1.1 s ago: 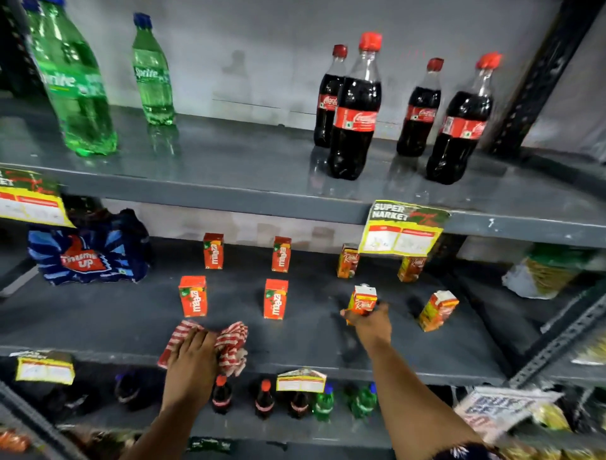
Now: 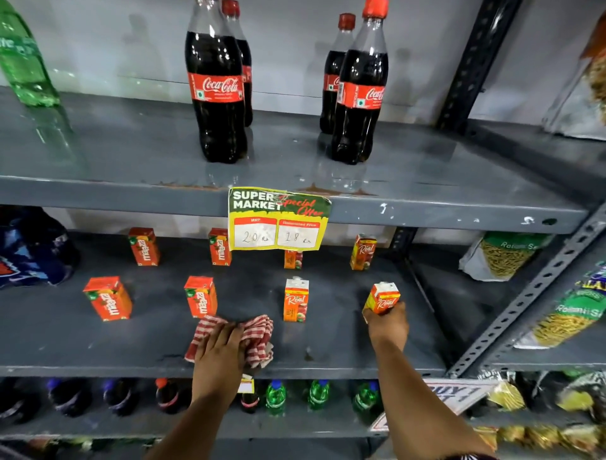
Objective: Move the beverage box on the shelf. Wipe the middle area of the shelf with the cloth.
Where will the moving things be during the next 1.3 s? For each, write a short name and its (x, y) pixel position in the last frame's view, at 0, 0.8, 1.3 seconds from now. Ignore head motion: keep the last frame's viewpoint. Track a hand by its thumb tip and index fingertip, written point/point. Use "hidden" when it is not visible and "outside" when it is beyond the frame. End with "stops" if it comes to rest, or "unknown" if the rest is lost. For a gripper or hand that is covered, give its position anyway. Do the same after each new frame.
red and white checked cloth: (232, 340) (226, 341) (218, 339)
left hand: (240, 345)/(238, 334) (193, 359)/(185, 335) (182, 358)/(172, 320)
right hand: (366, 313)/(385, 309) (223, 369)/(223, 327) (249, 344)/(232, 321)

